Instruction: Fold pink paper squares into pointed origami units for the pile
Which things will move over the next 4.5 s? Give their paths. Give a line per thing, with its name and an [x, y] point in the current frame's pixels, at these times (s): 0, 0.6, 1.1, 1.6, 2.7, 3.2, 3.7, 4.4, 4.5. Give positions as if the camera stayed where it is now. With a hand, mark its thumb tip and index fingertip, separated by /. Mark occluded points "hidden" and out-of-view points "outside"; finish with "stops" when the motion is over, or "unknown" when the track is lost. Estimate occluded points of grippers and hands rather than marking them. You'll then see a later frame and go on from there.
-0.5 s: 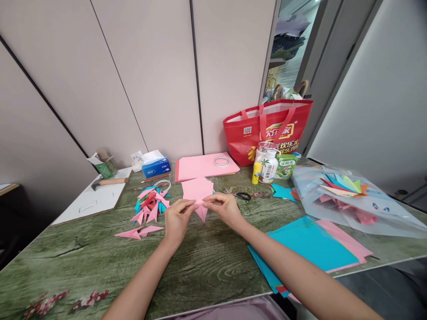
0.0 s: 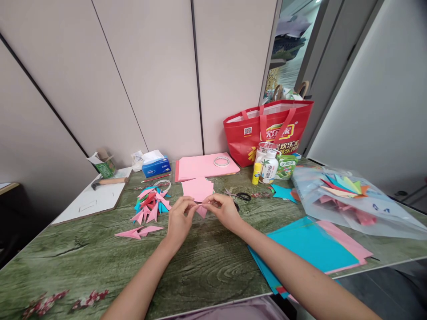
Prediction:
folded pink origami piece: [202, 209] [200, 206] [199, 201] [198, 200] [198, 205] [197, 206] [196, 210] [199, 216] [198, 216]
left hand: [198, 207]/[199, 209] [199, 208]/[199, 207] [197, 204]/[193, 191] [198, 205]/[197, 200] [201, 207]/[199, 207] [200, 206]/[199, 202] [200, 208]/[199, 204] [201, 213]/[199, 211] [200, 212]/[200, 208]
right hand: [203, 206]/[202, 205] [203, 208]/[201, 209] [201, 212]/[202, 205] [203, 206]/[205, 205] [204, 210]/[203, 206] [205, 207]/[202, 204] [203, 209]/[202, 206] [203, 212]/[205, 216] [203, 212]/[205, 216]

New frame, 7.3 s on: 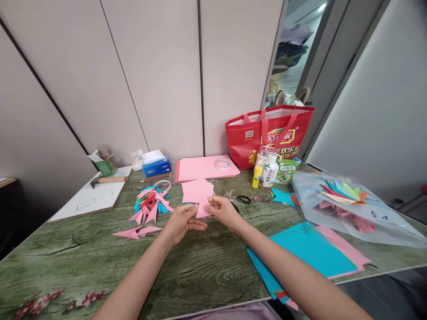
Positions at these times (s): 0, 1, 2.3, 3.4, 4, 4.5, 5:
left hand: [200, 206]/[201, 213] [205, 209]/[204, 219] [207, 210]/[206, 216] [202, 208]/[201, 207] [200, 209]/[199, 208] [199, 207]/[195, 199] [201, 209]/[198, 198]

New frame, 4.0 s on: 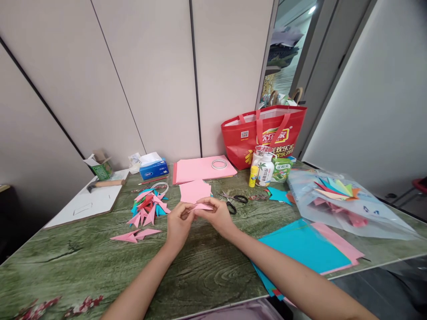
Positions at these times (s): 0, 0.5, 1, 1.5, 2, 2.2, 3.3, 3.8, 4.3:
left hand: [197, 211]/[196, 209] [196, 209]/[192, 201] [198, 211]/[195, 199] [197, 210]/[195, 198] [197, 209]/[193, 198] [196, 208]/[192, 197] [197, 209]/[193, 204] [198, 212]/[192, 209] [197, 207]/[196, 203]
right hand: [197, 213]/[198, 205] [200, 209]/[199, 202] [201, 210]/[199, 205] [201, 208]/[199, 204] [201, 207]/[199, 203] [201, 207]/[199, 203] [200, 209]/[196, 207] [201, 209]/[198, 213] [198, 213]/[199, 205]

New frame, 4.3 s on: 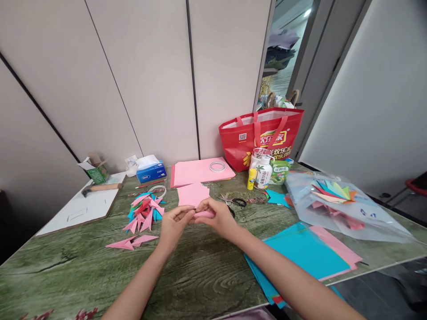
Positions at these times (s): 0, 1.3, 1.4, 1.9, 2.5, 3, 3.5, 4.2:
folded pink origami piece: [202, 214] [200, 214] [201, 215] [199, 218] [186, 207] [183, 207] stops
black-handled scissors: [230, 203] [230, 203] [230, 203] [230, 203] [227, 204] [226, 204] [213, 196] [205, 209]
left hand: [195, 213]/[194, 209] [200, 216]/[204, 217] [201, 217]/[205, 218] [198, 215]/[206, 220] [187, 209]/[190, 206] [185, 208]/[187, 203] [181, 204]/[186, 201] [180, 201]/[186, 211]
right hand: [196, 219]/[198, 210] [202, 214]/[205, 211] [203, 214]/[207, 212] [204, 217]/[206, 212] [237, 205]/[232, 201] [232, 205]/[230, 203] [213, 202]/[211, 190] [209, 212]/[200, 205]

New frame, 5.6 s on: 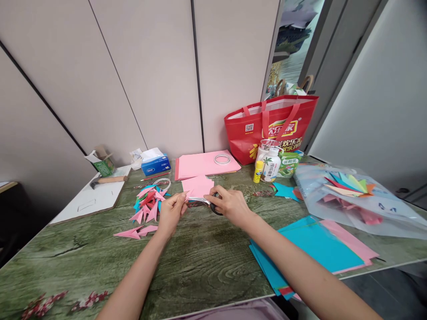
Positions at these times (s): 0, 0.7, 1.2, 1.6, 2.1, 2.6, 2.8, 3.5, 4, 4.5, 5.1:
folded pink origami piece: [186, 196] [187, 197] [187, 196] [189, 198] [189, 199] [190, 200] [190, 199] [190, 200] [192, 202] stops
right hand: [216, 203]/[206, 197] [215, 202]/[206, 198] [211, 203]/[208, 194] [208, 207]/[204, 198] [211, 205]/[204, 197] [211, 205]/[203, 196] [211, 203]/[206, 194] [208, 207]/[203, 200] [212, 205]/[204, 198] [213, 204]/[205, 198] [209, 207]/[205, 198]

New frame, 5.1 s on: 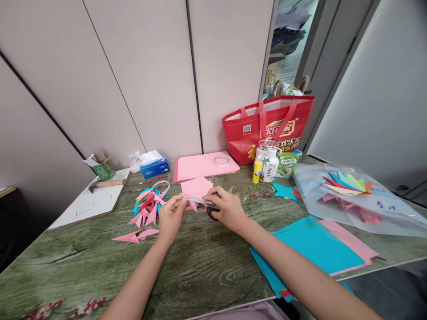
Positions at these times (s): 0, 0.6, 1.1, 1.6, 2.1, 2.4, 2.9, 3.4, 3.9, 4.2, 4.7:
folded pink origami piece: [191, 204] [193, 206] [190, 208] [183, 208] [162, 210] [126, 233] stops
black-handled scissors: [205, 203] [204, 203] [223, 196] [229, 198] [234, 195] stops
pink paper square: [197, 187] [197, 187] [197, 187] [197, 187] [197, 187] [193, 190] [194, 190] [195, 194] [185, 200] [190, 193] [178, 202]
left hand: [189, 200]/[189, 200] [192, 203]/[194, 202] [191, 201]/[192, 202] [189, 206]/[189, 204] [151, 199]/[154, 203] [158, 196]/[154, 200] [171, 196]/[175, 194] [203, 211]/[206, 206] [202, 212]/[203, 202] [198, 208]/[196, 203] [196, 209]/[181, 186]
right hand: [208, 209]/[204, 200] [211, 209]/[203, 202] [225, 203]/[224, 192] [232, 207]/[228, 193] [214, 204]/[207, 204] [215, 205]/[203, 199] [213, 197]/[210, 197] [213, 195]/[210, 196] [209, 197]/[208, 195] [210, 194]/[212, 193] [209, 203]/[203, 204]

